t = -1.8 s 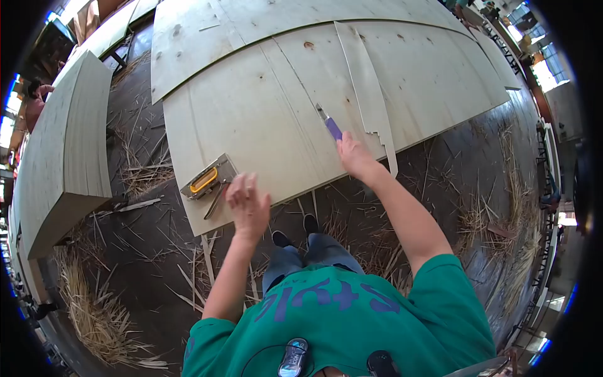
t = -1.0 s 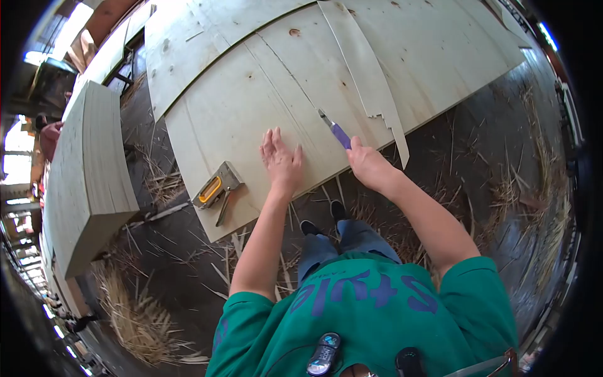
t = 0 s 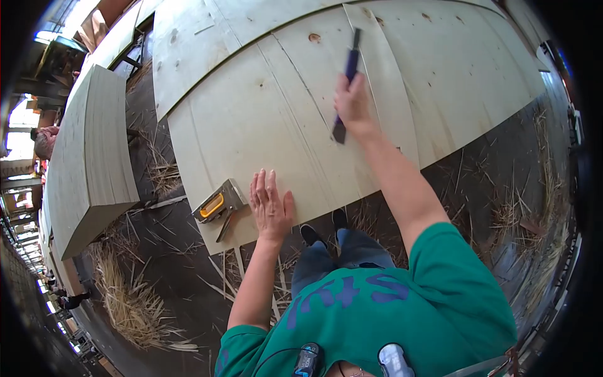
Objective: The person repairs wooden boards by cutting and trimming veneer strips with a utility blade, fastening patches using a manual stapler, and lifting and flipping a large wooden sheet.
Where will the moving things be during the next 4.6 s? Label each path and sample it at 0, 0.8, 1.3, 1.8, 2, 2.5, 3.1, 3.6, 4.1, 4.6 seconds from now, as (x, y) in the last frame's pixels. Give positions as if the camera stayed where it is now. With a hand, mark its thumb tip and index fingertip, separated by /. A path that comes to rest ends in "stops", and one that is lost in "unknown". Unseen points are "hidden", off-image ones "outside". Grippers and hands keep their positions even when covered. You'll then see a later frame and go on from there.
purple-handled utility knife: (350, 77) (380, 100) (379, 202) (386, 244) (429, 172) (412, 156) (172, 145) (169, 99) (119, 93) hidden
metal stapler with yellow grip: (219, 205) (219, 205) (219, 205) (219, 205) (219, 205) (209, 235) (128, 202) (112, 124) hidden hidden
long veneer strip with jagged end: (388, 80) (388, 80) (388, 80) (388, 80) (388, 80) (389, 112) (178, 94) (175, 65) outside hidden
large wooden veneer sheet: (221, 26) (221, 26) (221, 26) (221, 26) (221, 26) (221, 26) (221, 26) (221, 26) outside outside
left hand: (288, 194)/(272, 173) (314, 185)/(315, 162) (335, 161)/(332, 158) (278, 232)/(286, 229) (248, 246)/(245, 225) (211, 253)/(206, 243) (126, 214)/(128, 210) (109, 133)/(109, 131) (155, 47)/(162, 37) outside
right hand: (339, 76)/(344, 81) (367, 102)/(374, 107) (381, 217)/(381, 201) (390, 253)/(397, 238) (428, 188)/(436, 180) (390, 165)/(392, 157) (163, 136)/(169, 133) (164, 92)/(170, 92) (116, 71)/(130, 73) (108, 86)/(114, 93)

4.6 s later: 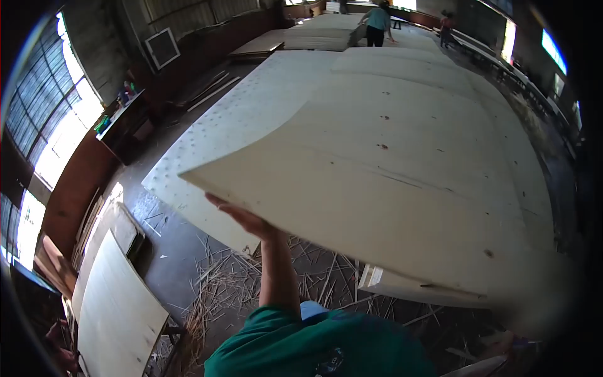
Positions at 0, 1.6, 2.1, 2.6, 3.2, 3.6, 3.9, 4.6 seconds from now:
purple-handled utility knife: hidden hidden hidden (342, 158) (337, 135) (327, 136) (333, 137) (332, 137)
large wooden veneer sheet: (396, 151) hidden (230, 99) (222, 122) (236, 132) (230, 134) (235, 141) (233, 151)

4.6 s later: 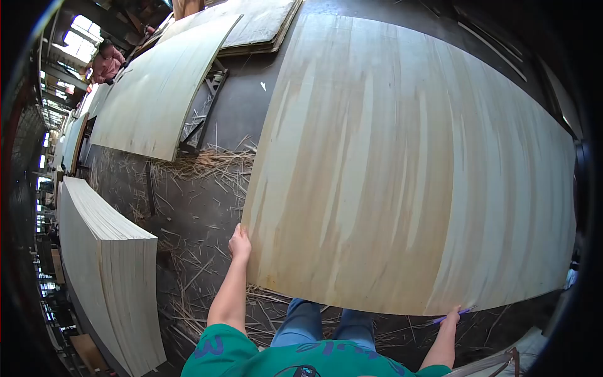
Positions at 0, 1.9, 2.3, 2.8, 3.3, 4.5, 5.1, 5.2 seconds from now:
purple-handled utility knife: (452, 316) outside outside outside outside (479, 221) (473, 194) (474, 197)
metal stapler with yellow grip: hidden outside outside outside outside (359, 266) stops
long veneer strip with jagged end: hidden outside outside outside hidden (482, 224) (475, 219) (474, 223)
large wooden veneer sheet: (415, 170) (446, 207) stops
left hand: (244, 230)/(239, 224) outside outside outside outside (453, 283)/(462, 274) (447, 302)/(457, 290) (447, 302)/(457, 290)
right hand: (461, 302)/(451, 309) outside outside outside outside (476, 230)/(477, 229) (472, 202)/(474, 203) (472, 206)/(473, 207)

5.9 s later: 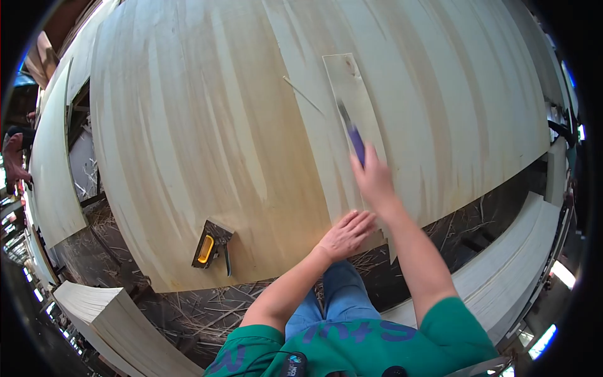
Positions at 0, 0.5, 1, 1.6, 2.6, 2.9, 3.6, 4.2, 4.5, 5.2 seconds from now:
purple-handled utility knife: (357, 144) (341, 202) (358, 259) (356, 252) (353, 253) (377, 262) (403, 123) (299, 33) outside outside
metal stapler with yellow grip: (213, 245) (213, 245) (213, 245) (308, 244) (327, 245) (317, 240) (166, 99) (164, 94) (159, 62) (161, 62)
thin veneer sliver: (303, 96) (325, 179) (340, 246) (337, 243) (336, 245) (335, 243) (335, 243) hidden hidden hidden
left hand: (363, 239)/(372, 228) (321, 194)/(324, 191) (277, 246)/(271, 225) (295, 249)/(297, 241) (322, 243)/(323, 236) (313, 236)/(311, 231) (186, 116)/(168, 96) (181, 103)/(167, 84) (176, 66)/(162, 52) (174, 64)/(162, 55)
right hand: (353, 156)/(361, 151) (331, 206)/(334, 209) (345, 260)/(346, 263) (340, 255)/(349, 257) (340, 252)/(346, 257) (370, 259)/(375, 262) (395, 142)/(405, 130) (299, 43)/(302, 42) outside outside

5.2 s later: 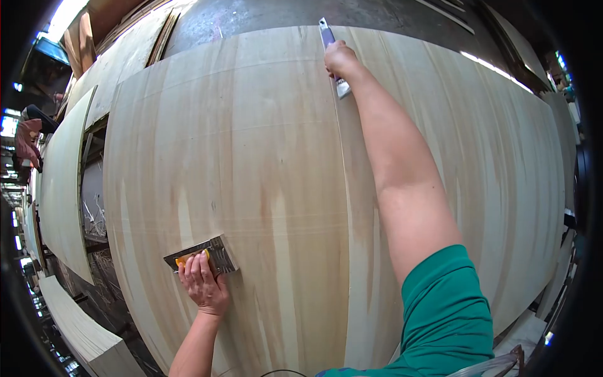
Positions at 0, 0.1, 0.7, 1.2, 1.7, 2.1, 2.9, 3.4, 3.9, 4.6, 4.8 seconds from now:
purple-handled utility knife: (329, 42) (329, 42) (331, 42) (328, 41) (329, 41) (333, 55) (343, 101) (350, 145) (356, 190) (343, 110) (347, 119)
right hand: (326, 55)/(331, 53) (327, 56)/(333, 54) (330, 57)/(337, 53) (330, 57)/(336, 53) (332, 60)/(337, 54) (335, 68)/(346, 66) (340, 114)/(350, 120) (350, 161)/(360, 164) (353, 204)/(361, 206) (342, 121)/(349, 131) (345, 130)/(355, 138)

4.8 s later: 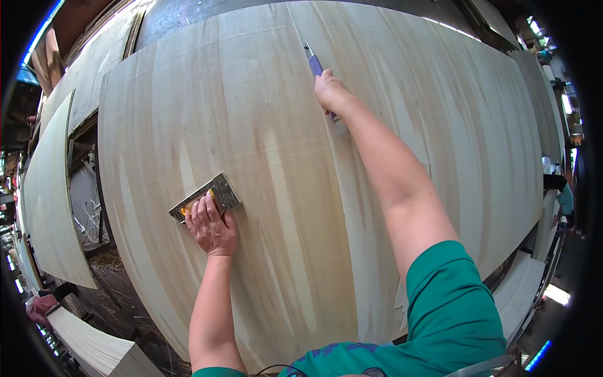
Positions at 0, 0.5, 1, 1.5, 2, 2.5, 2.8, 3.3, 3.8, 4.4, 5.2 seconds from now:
purple-handled utility knife: (317, 68) (324, 98) (334, 130) (359, 205) (259, 110) (298, 47) (253, 132) (346, 33) (301, 77) (194, 183) (435, 321)
metal stapler with yellow grip: (204, 200) (204, 200) (203, 202) (203, 199) (207, 197) (205, 197) (205, 197) (203, 198) (202, 200) (193, 203) (274, 292)
long thin veneer sliver: hidden hidden (330, 87) (330, 87) (330, 87) (330, 87) (330, 87) (330, 87) (307, 88) (220, 237) hidden
left hand: (226, 209)/(208, 193) (226, 209)/(208, 193) (226, 210)/(208, 193) (225, 210)/(209, 191) (225, 210)/(209, 192) (224, 210)/(208, 192) (224, 210)/(208, 191) (224, 211)/(208, 192) (224, 211)/(208, 192) (225, 210)/(208, 192) (288, 297)/(272, 289)
right hand: (317, 76)/(326, 82) (323, 109)/(333, 115) (333, 145)/(343, 147) (360, 213)/(365, 207) (262, 108)/(271, 106) (278, 60)/(288, 65) (263, 120)/(268, 121) (327, 33)/(326, 51) (308, 90)/(312, 95) (214, 188)/(220, 182) (429, 324)/(432, 322)

